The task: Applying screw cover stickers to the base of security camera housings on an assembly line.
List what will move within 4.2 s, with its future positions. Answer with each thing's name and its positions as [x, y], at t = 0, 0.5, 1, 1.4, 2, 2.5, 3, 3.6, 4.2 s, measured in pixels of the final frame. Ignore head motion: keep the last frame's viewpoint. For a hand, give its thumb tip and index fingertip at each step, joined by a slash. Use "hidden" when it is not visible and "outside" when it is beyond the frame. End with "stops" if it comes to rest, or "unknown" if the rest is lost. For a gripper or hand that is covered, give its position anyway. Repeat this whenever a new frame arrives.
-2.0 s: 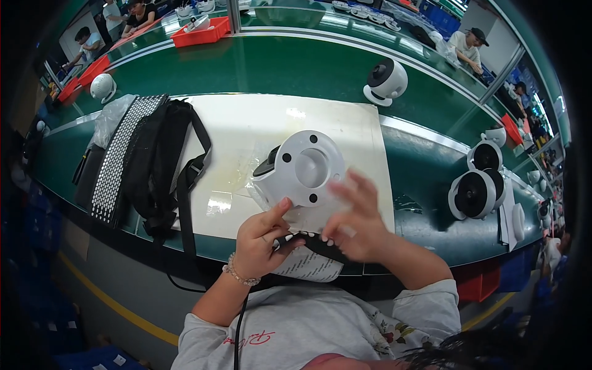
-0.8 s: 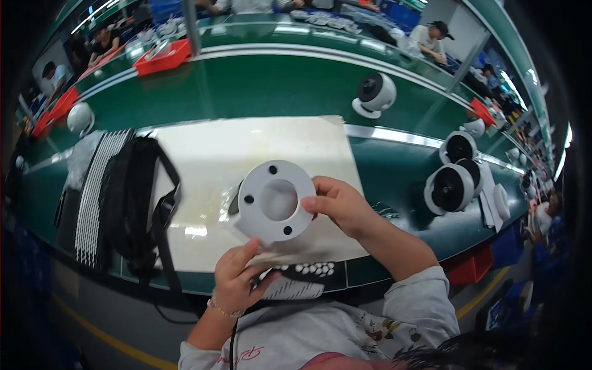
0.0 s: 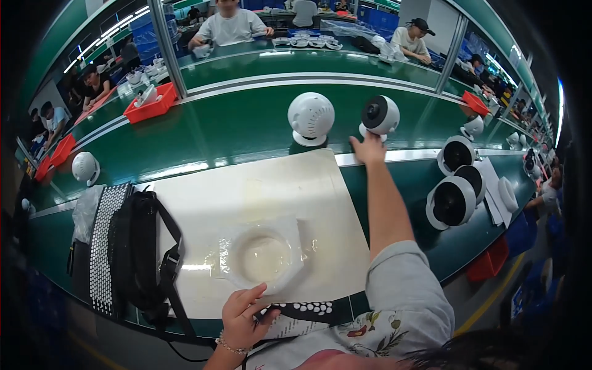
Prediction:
white round camera housing: [379, 117] [352, 163] [260, 243] stops
black dot sticker sheet: [296, 317] [294, 317] [292, 318] [285, 315] [288, 319] [294, 322] [289, 323] [283, 325] [291, 318]
left hand: [278, 310]/[266, 305] [277, 304]/[266, 301] [271, 305]/[263, 301] [266, 303]/[256, 297] [268, 317]/[255, 310] [274, 312]/[266, 309] [276, 311]/[266, 309] [281, 314]/[262, 315] [276, 301]/[262, 302]
right hand: [347, 140]/[364, 133] [357, 139]/[362, 129] [268, 235]/[265, 213] [300, 310]/[295, 287] [308, 304]/[303, 297] [303, 310]/[300, 301] [300, 313]/[294, 308] [298, 326]/[291, 330] [275, 224]/[288, 155]

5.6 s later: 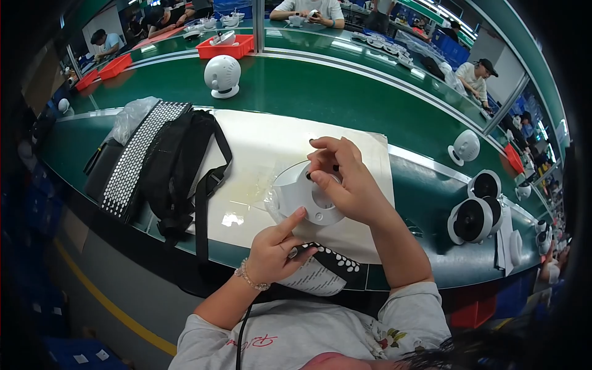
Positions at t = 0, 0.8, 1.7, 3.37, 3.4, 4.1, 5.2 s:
white round camera housing: [308, 192] [308, 192] [308, 192] [321, 191] [322, 191] [411, 109] [461, 149]
white round camera housing: [222, 76] [222, 76] [222, 76] [222, 76] [222, 76] [222, 76] [352, 89]
black dot sticker sheet: [320, 268] [317, 269] [314, 269] [312, 270] [312, 270] [304, 268] [304, 264]
left hand: [311, 249]/[297, 247] [311, 249]/[295, 248] [310, 245]/[300, 239] [305, 258]/[289, 247] [305, 258]/[290, 248] [290, 254]/[277, 247] [289, 242]/[281, 240]
right hand: [319, 177]/[314, 146] [323, 221]/[327, 216] [325, 233]/[322, 223] [340, 208]/[329, 208] [340, 208]/[329, 207] [389, 137]/[391, 137] [323, 124]/[335, 112]

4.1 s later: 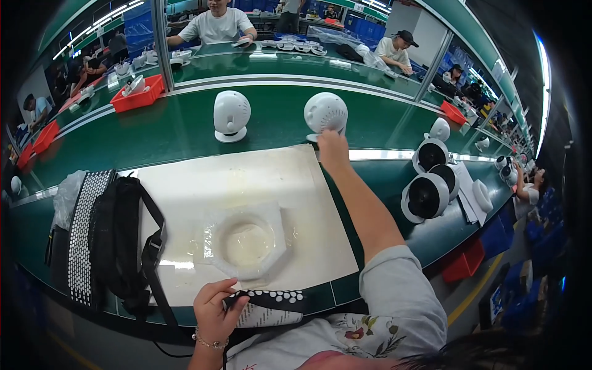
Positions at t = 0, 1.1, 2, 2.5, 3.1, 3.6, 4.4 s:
white round camera housing: [326, 117] [389, 160] stops
white round camera housing: [231, 116] [260, 112] [264, 195] [248, 243] stops
left hand: [249, 298]/[234, 295] [245, 286]/[237, 287] [244, 284]/[238, 279] [241, 288]/[236, 283] [246, 307]/[241, 297] [237, 302]/[237, 301] [258, 310]/[245, 303]
right hand: [315, 142]/[318, 141] [245, 150]/[255, 133] [281, 182]/[278, 169] [284, 290]/[285, 263] [284, 294]/[270, 281] [278, 300]/[273, 283] [285, 304]/[273, 277]

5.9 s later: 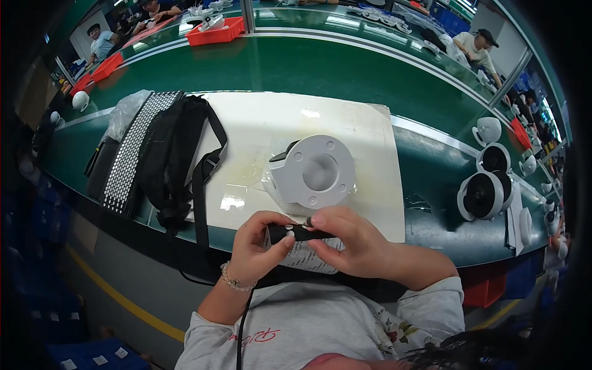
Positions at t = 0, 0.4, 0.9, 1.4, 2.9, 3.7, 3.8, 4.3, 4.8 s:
black dot sticker sheet: [303, 247] [305, 249] [303, 251] [317, 248] stops
right hand: [314, 246]/[313, 214] [311, 242]/[307, 215] [315, 248]/[310, 231] [341, 144]/[358, 95] [342, 169]/[322, 147] [344, 151]/[354, 97] [343, 151]/[351, 101] [342, 167]/[322, 142] [338, 151]/[347, 112]

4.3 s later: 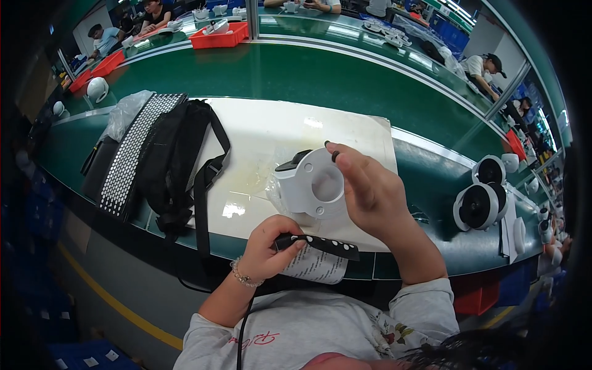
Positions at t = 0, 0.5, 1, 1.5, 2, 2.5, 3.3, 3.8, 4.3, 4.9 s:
left hand: [303, 243]/[298, 236] [302, 242]/[296, 234] [303, 242]/[298, 232] [304, 242]/[299, 231] [302, 240]/[295, 231] [305, 239]/[296, 196] [302, 241]/[302, 203] [299, 248]/[301, 223] [300, 243]/[303, 217] [297, 240]/[300, 203]
right hand: [347, 179]/[332, 154] [345, 163]/[357, 126] [325, 171]/[310, 153] [336, 209]/[329, 195] [331, 216]/[329, 209] [332, 232]/[327, 207] [359, 218]/[331, 212] [325, 256]/[323, 230] [351, 221]/[356, 215] [353, 213]/[352, 201]

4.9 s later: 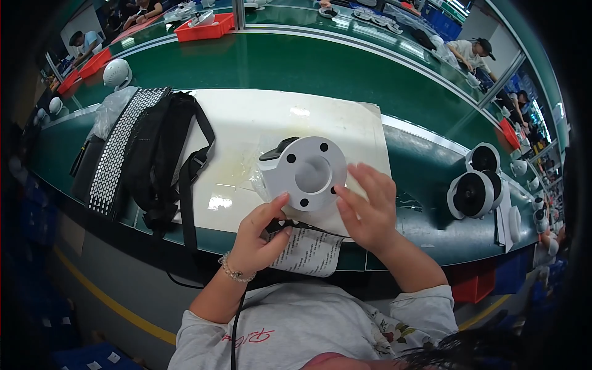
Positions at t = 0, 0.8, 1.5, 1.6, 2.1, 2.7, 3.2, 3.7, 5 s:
white round camera housing: [303, 173] [398, 87] [446, 99] stops
white round camera housing: [470, 194] [470, 194] [470, 194] [472, 192] [340, 174] [302, 165] stops
left hand: [285, 231]/[286, 192] [282, 232]/[282, 198] [274, 235]/[275, 213] [272, 236]/[274, 216] [271, 236]/[279, 235] [264, 244]/[266, 249] [284, 243]/[288, 227] [300, 250]/[289, 245] [302, 235]/[291, 227]
right hand: [342, 201]/[340, 189] [374, 108]/[375, 102] [434, 206]/[450, 199] [443, 209]/[454, 203] [360, 157]/[356, 134] [322, 264]/[318, 231] [320, 255]/[318, 232] [319, 257]/[318, 237] [332, 132]/[346, 105]

